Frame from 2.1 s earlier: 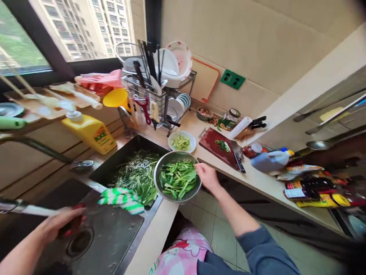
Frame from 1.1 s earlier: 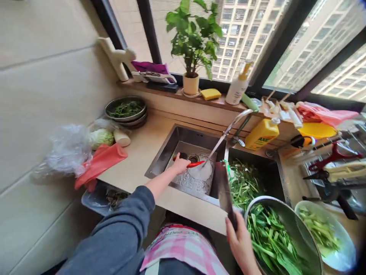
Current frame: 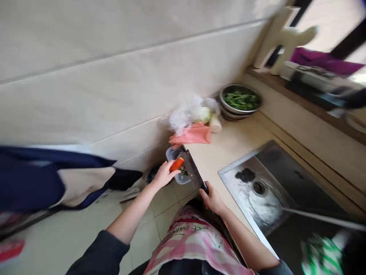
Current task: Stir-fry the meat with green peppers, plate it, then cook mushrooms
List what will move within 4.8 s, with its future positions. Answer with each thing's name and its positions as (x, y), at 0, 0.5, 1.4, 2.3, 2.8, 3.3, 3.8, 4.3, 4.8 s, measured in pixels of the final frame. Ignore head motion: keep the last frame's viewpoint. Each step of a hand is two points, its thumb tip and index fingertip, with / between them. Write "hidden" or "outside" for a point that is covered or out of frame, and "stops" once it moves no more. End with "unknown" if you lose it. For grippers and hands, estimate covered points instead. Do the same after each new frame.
red chili pepper: (176, 164) (284, 189) (277, 199) (162, 165) (163, 166) outside hidden hidden hidden
black-handled cleaver: (194, 172) (351, 220) outside (176, 175) (175, 164) outside hidden hidden hidden
left hand: (178, 170)/(176, 165) (297, 194)/(291, 191) (283, 198)/(281, 198) (164, 162)/(163, 163) (167, 165)/(165, 165) unknown
right hand: (198, 188)/(199, 188) (344, 245)/(342, 237) outside (183, 197)/(185, 201) (181, 182)/(181, 185) outside unknown

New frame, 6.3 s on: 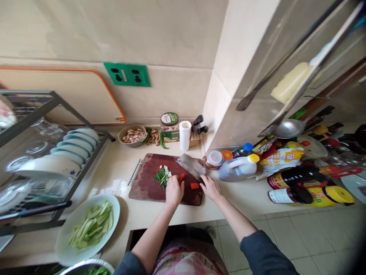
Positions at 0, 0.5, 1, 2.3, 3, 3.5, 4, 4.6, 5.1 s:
black-handled cleaver: (193, 168) (228, 183) hidden hidden hidden hidden hidden hidden hidden
right hand: (200, 183)/(199, 177) outside unknown

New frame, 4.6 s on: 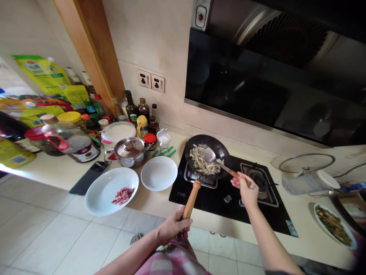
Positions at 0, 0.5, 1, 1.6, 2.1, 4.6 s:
metal spatula with wooden handle: (223, 167) (223, 162) (229, 162) (230, 165) (230, 164) hidden
left hand: (194, 218)/(190, 214) (192, 218)/(189, 214) (189, 219)/(189, 212) (189, 220)/(189, 214) (188, 220)/(189, 213) outside
right hand: (237, 173)/(235, 172) (242, 168)/(240, 168) (241, 167)/(240, 166) (244, 171)/(243, 170) (251, 172)/(250, 172) outside

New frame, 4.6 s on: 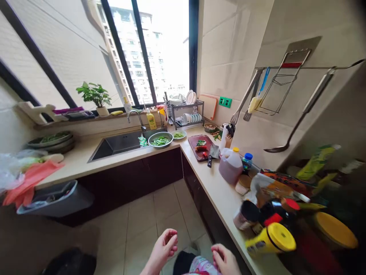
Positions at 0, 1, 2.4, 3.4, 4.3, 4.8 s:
red chili pepper: (200, 148) hidden (194, 135) stops
black-handled cleaver: (213, 154) (207, 139) (200, 134) stops
right hand: (210, 252)/(208, 254) (208, 159)/(212, 157) (197, 156)/(198, 159) (197, 155)/(196, 158) (203, 155)/(202, 157) (202, 156)/(202, 158)

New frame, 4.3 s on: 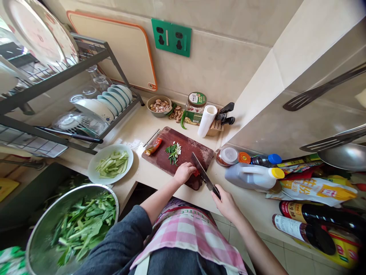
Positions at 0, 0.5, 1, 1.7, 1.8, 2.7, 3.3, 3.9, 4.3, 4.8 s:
black-handled cleaver: (204, 173) (201, 173) (196, 172) (197, 172) (197, 170) (204, 169) (200, 169) (197, 168) stops
left hand: (196, 171)/(196, 172) (195, 172)/(196, 174) (193, 173)/(195, 175) (193, 172)/(195, 174) (193, 172)/(194, 174) (189, 159)/(190, 157) (195, 172)/(196, 172) (193, 171)/(195, 174) stops
right hand: (213, 192)/(212, 192) (211, 192)/(211, 193) (205, 190)/(205, 191) (203, 190)/(204, 191) (202, 190)/(203, 192) (205, 187)/(207, 190) (205, 185)/(206, 186) (201, 186)/(201, 187) (199, 185)/(199, 185) (198, 185)/(198, 185)

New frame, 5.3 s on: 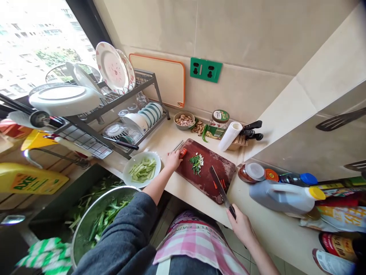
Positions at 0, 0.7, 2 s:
red chili pepper: (181, 154) (179, 166) (186, 149)
black-handled cleaver: (220, 188) (195, 176) (224, 188)
left hand: (182, 158)/(181, 153) (180, 169)/(181, 168) (203, 181)/(203, 175)
right hand: (228, 209)/(228, 211) (202, 188)/(202, 189) (235, 208)/(235, 214)

